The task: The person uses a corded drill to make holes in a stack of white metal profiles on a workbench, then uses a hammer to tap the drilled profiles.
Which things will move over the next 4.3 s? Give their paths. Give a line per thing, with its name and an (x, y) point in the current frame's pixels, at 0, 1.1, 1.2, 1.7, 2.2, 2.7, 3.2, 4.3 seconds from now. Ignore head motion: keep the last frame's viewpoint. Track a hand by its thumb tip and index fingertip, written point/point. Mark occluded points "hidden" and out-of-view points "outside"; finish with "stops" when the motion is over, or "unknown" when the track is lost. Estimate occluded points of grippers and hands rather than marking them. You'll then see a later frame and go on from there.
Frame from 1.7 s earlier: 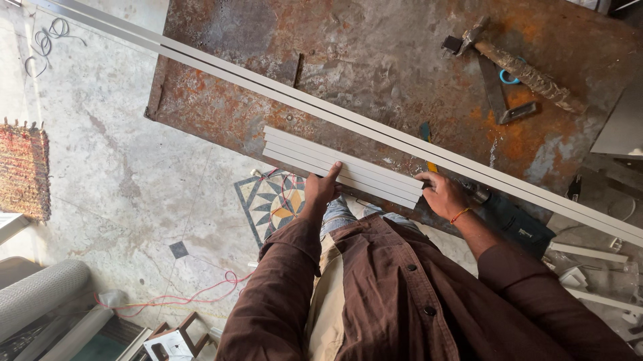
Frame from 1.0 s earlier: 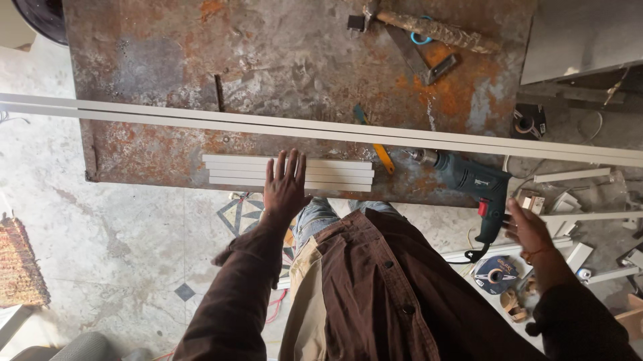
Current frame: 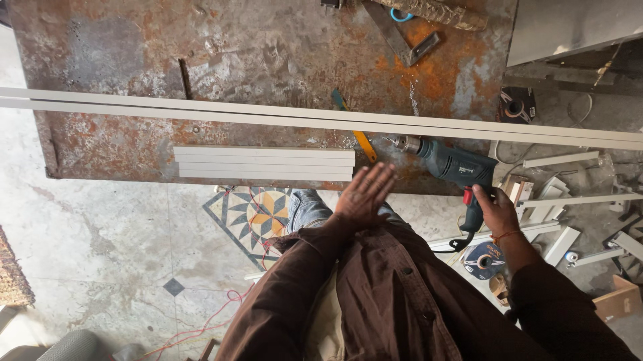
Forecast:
dark teal corded drill: (457, 166) (436, 225) (435, 229) (414, 199) (383, 182) (383, 181) (378, 176) (317, 173)
stack of short white metal profiles: (264, 163) (264, 163) (264, 163) (251, 156) (249, 159) (247, 159) (247, 158) (230, 160)
left hand: (392, 216)/(389, 170) (413, 218)/(416, 214) (409, 219)/(417, 211) (322, 194)/(318, 149) (295, 183)/(283, 147) (298, 184)/(284, 149) (298, 183)/(284, 149) (288, 177)/(284, 153)
right hand: (475, 188)/(474, 192) (460, 268)/(465, 237) (460, 271)/(463, 223) (441, 240)/(447, 213) (419, 223)/(423, 193) (420, 221)/(425, 194) (415, 218)/(425, 186) (382, 215)/(355, 172)

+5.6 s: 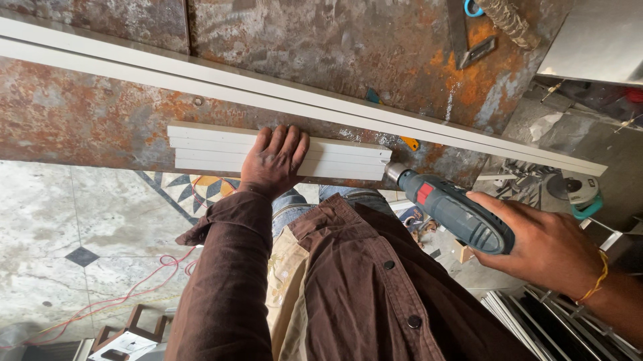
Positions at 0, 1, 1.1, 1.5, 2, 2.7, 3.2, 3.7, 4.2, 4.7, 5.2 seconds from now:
dark teal corded drill: (452, 211) (432, 202) (443, 214) (453, 222) (449, 220) (440, 218) (423, 208) (454, 233) (445, 227) (443, 222) (440, 228)
right hand: (472, 255)/(471, 189) (467, 241)/(440, 195) (470, 259)/(449, 197) (481, 273)/(468, 203) (477, 266)/(467, 202) (466, 266)/(455, 203) (466, 247)/(425, 202) (477, 287)/(470, 215) (467, 279)/(461, 209) (467, 269)/(458, 201) (459, 273)/(450, 210)

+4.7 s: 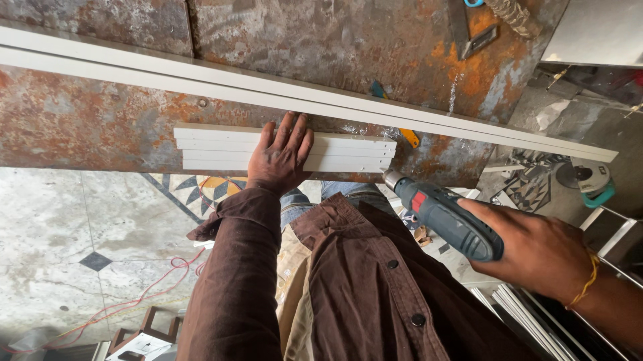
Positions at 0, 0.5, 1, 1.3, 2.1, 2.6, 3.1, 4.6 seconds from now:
dark teal corded drill: (445, 216) (443, 222) (439, 211) (437, 206) (475, 234) (411, 303) (429, 287) (304, 193)
stack of short white metal profiles: (284, 149) (285, 151) (285, 152) (289, 151) (294, 154) (289, 188) (289, 188) (272, 142)
left hand: (313, 164)/(307, 128) (307, 159)/(308, 129) (307, 160)/(308, 128) (314, 164)/(311, 126) (329, 192)/(310, 129) (328, 265)/(349, 263) (358, 257)/(373, 244) (313, 120)/(307, 129)
right hand: (470, 262)/(460, 195) (462, 266)/(452, 204) (463, 256)/(451, 194) (465, 251)/(448, 184) (475, 290)/(488, 237) (428, 315)/(440, 264) (448, 311)/(453, 260) (325, 246)/(326, 166)

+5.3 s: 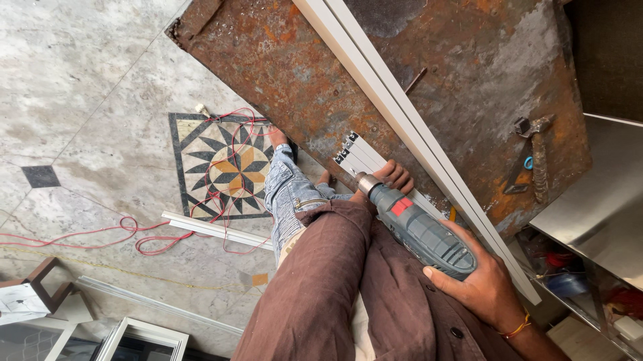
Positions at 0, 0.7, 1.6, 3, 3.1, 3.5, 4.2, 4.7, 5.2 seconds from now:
dark teal corded drill: (420, 229) (397, 226) (410, 222) (392, 222) (390, 222) (414, 223) (411, 212) (396, 219) (420, 220)
stack of short white metal profiles: (382, 175) (376, 176) (372, 172) (368, 173) (368, 173) (366, 174) (364, 168) (360, 161) (369, 174)
left hand: (400, 164)/(386, 177) (400, 170)/(389, 185) (397, 168)/(386, 182) (392, 170)/(382, 184) (389, 171)/(379, 189) (387, 181)/(380, 189) (390, 174)/(390, 172) (380, 165)/(376, 172) (406, 193)/(407, 186)
right hand: (425, 269)/(443, 220) (416, 273)/(415, 203) (433, 273)/(439, 203) (419, 276)/(410, 203) (420, 269)/(406, 201) (444, 271)/(443, 204) (431, 258)/(438, 193) (426, 270)/(413, 199) (450, 268)/(449, 202)

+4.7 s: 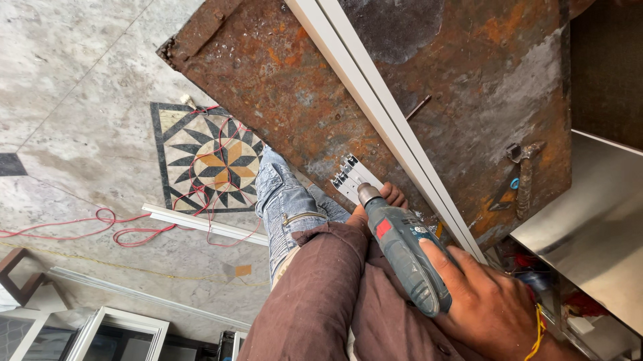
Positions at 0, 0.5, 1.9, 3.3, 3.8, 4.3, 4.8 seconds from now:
dark teal corded drill: (405, 251) (427, 252) (407, 236) (469, 322) outside outside (406, 329)
stack of short white metal profiles: (370, 185) (369, 184) (353, 186) (412, 265) (412, 265) (412, 265) (391, 239)
left hand: (388, 187)/(382, 191) (403, 204)/(405, 197) (386, 207)/(390, 200) (211, 172)/(107, 167) outside outside/(415, 357) (394, 249)/(395, 238)
right hand: (431, 302)/(424, 236) (452, 301)/(458, 239) (430, 288)/(432, 219) (455, 355)/(459, 333) outside outside (397, 350)/(403, 331)

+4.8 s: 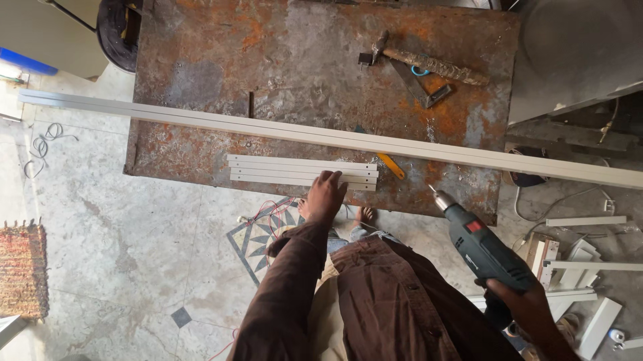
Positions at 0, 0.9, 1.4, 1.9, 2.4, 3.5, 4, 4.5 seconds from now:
dark teal corded drill: (484, 251) (466, 231) (467, 236) (460, 231) (400, 190) (415, 214) (455, 221) (447, 215)
stack of short white metal profiles: (302, 172) (303, 175) (303, 175) (303, 175) (303, 175) (303, 175) (335, 181) (335, 190)
left hand: (347, 183)/(341, 175) (259, 276)/(242, 279) (349, 201)/(325, 175) (359, 220)/(358, 198) (381, 208)/(392, 198) (381, 201)/(396, 197) (370, 194)/(365, 155) (370, 194)/(362, 167)
right hand: (492, 282)/(494, 260) (475, 255)/(473, 251) (476, 254)/(471, 251) (467, 257)/(466, 242) (329, 192)/(328, 178) (435, 251)/(439, 224) (455, 245)/(482, 223) (455, 245)/(470, 212)

